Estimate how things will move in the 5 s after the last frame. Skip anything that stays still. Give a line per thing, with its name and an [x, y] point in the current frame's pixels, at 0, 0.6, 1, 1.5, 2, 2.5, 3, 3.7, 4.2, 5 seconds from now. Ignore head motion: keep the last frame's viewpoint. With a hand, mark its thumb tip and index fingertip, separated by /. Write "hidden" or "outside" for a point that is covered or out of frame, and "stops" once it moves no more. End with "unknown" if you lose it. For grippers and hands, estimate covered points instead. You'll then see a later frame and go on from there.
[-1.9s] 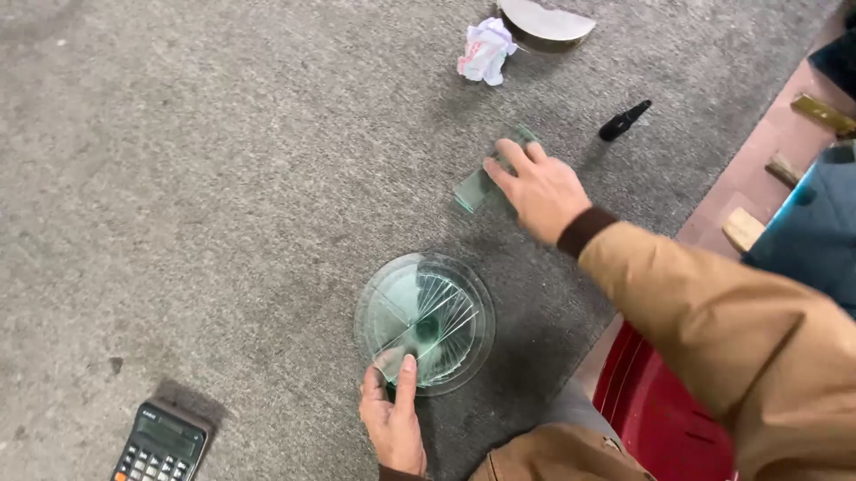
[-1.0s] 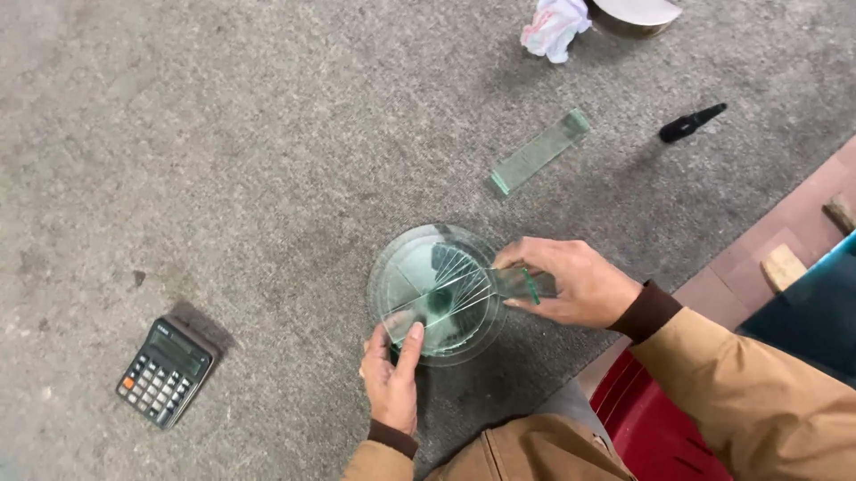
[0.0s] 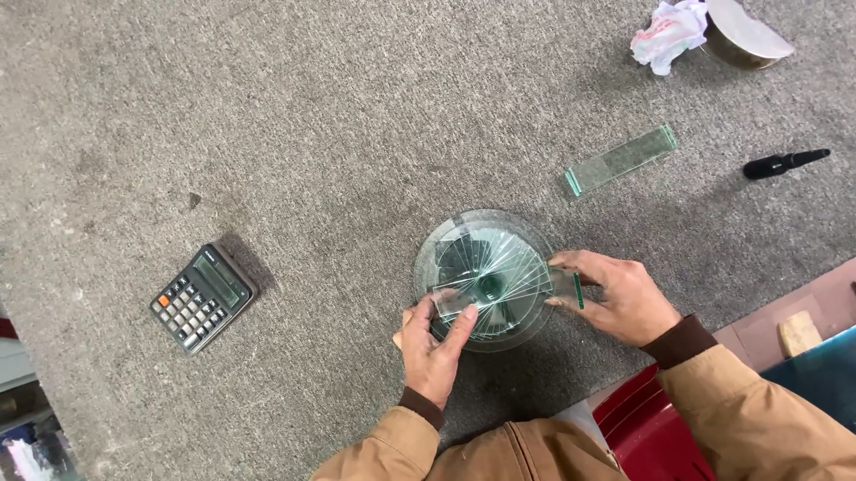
rectangular glass strip: [567, 287] [567, 286] [568, 286] [569, 283] [571, 262] [566, 263] [562, 266] [563, 282] [613, 346] [420, 345]
left hand: [472, 312]/[463, 296] [478, 313]/[467, 298] [478, 314]/[468, 300] [478, 315]/[465, 300] [481, 316]/[463, 297] [485, 318]/[460, 291] [485, 317]/[464, 295] [488, 321]/[460, 293] [482, 412]/[439, 349] [439, 355]/[418, 323]
right hand: [552, 305]/[549, 263] [552, 304]/[550, 262] [552, 306]/[550, 263] [554, 301]/[550, 263] [561, 286]/[542, 248] [557, 280]/[538, 249] [553, 278]/[534, 243] [549, 296]/[544, 257] [585, 360]/[578, 320] [542, 365]/[547, 346]

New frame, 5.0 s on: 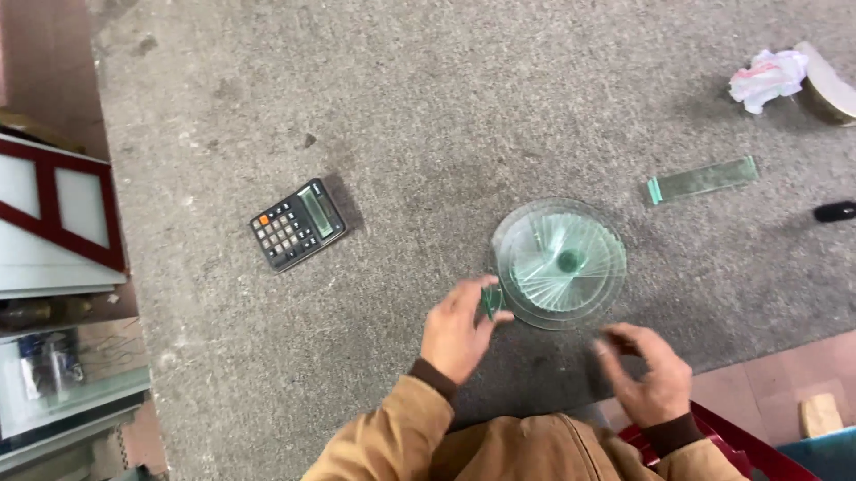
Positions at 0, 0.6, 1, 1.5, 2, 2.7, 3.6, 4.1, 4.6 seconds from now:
rectangular glass strip: [492, 301] [510, 279] [501, 282] [498, 286] [501, 285] [502, 286] [496, 285] stops
left hand: [509, 313]/[494, 281] [501, 288]/[506, 261] [505, 291]/[499, 259] [511, 289]/[502, 261] [492, 294]/[500, 264] [496, 296]/[501, 264] [503, 293]/[497, 266] [495, 294]/[497, 266] [510, 296]/[500, 271]
right hand: [598, 347]/[605, 331] [641, 329]/[649, 323] stops

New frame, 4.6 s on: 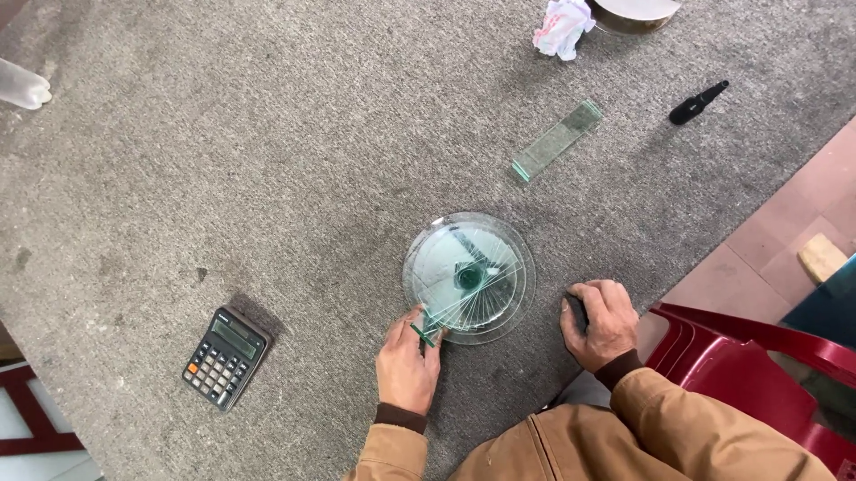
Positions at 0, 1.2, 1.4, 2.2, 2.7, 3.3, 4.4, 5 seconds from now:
rectangular glass strip: [427, 330] [430, 320] [430, 323] [429, 320] [438, 330] [440, 328] [443, 332] [375, 367]
left hand: [440, 329]/[424, 309] [430, 334]/[419, 303] [430, 336]/[419, 304] [447, 325]/[416, 305] [470, 333]/[409, 323] [473, 330]/[421, 323] [467, 321]/[418, 327] [370, 373]/[386, 378]
right hand: [567, 300]/[572, 292] [576, 303]/[572, 289] [588, 300]/[579, 290] [594, 284]/[584, 279] [588, 282]/[581, 277] [587, 282]/[581, 278] [583, 283]/[580, 280] [579, 276]/[574, 273]

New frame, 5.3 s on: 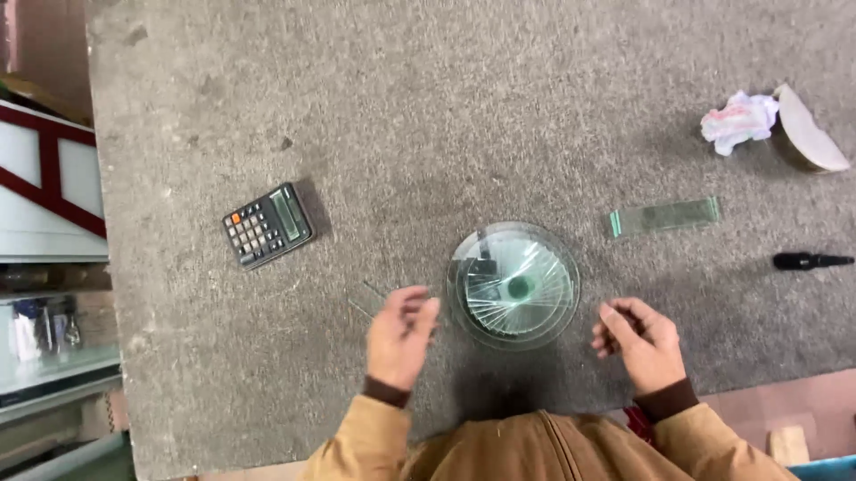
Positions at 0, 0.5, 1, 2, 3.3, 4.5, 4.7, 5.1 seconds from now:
left hand: [435, 303]/[428, 292] [459, 289]/[473, 287] [458, 289]/[474, 283] [475, 294]/[473, 285] [463, 287]/[477, 288] [483, 305]/[483, 294] [490, 305]/[485, 288] [478, 301]/[487, 294]
right hand: [602, 312]/[599, 316] [578, 298]/[572, 302] [579, 293]/[573, 300] [572, 293]/[569, 302] [570, 296]/[569, 305] [563, 298]/[561, 308] [566, 299]/[564, 308] [570, 304]/[569, 308]

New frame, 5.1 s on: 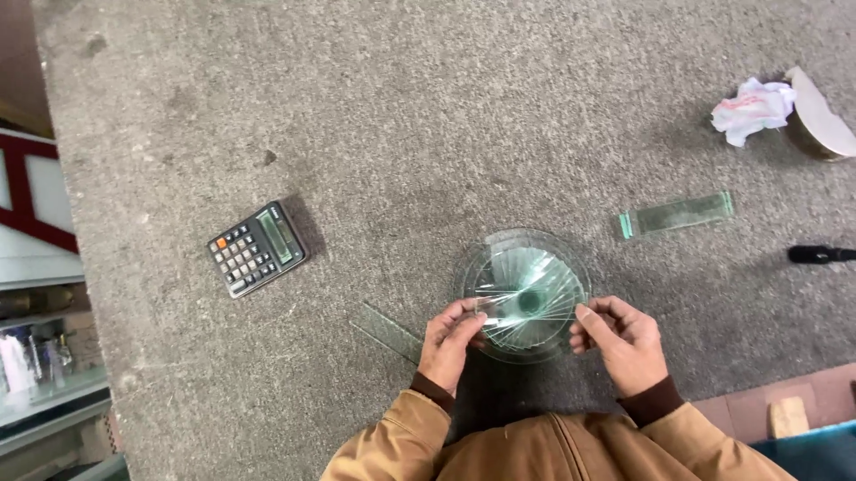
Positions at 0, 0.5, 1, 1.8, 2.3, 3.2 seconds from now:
rectangular glass strip: [531, 307] [513, 309] [512, 308] [515, 308] [517, 308] [523, 309]

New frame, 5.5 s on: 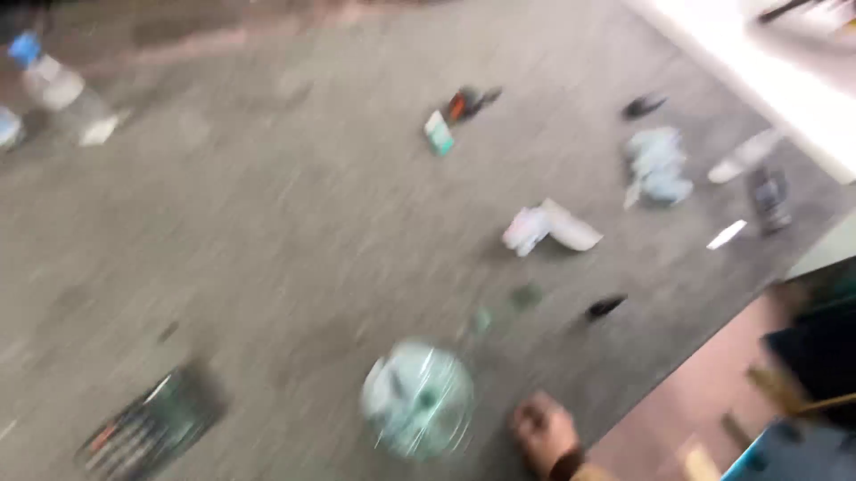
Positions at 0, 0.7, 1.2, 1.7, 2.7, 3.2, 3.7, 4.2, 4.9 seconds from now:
black glue bottle with nozzle: [605, 307] hidden hidden [632, 288] [502, 421] [432, 397] [407, 399] [423, 398] [506, 446]

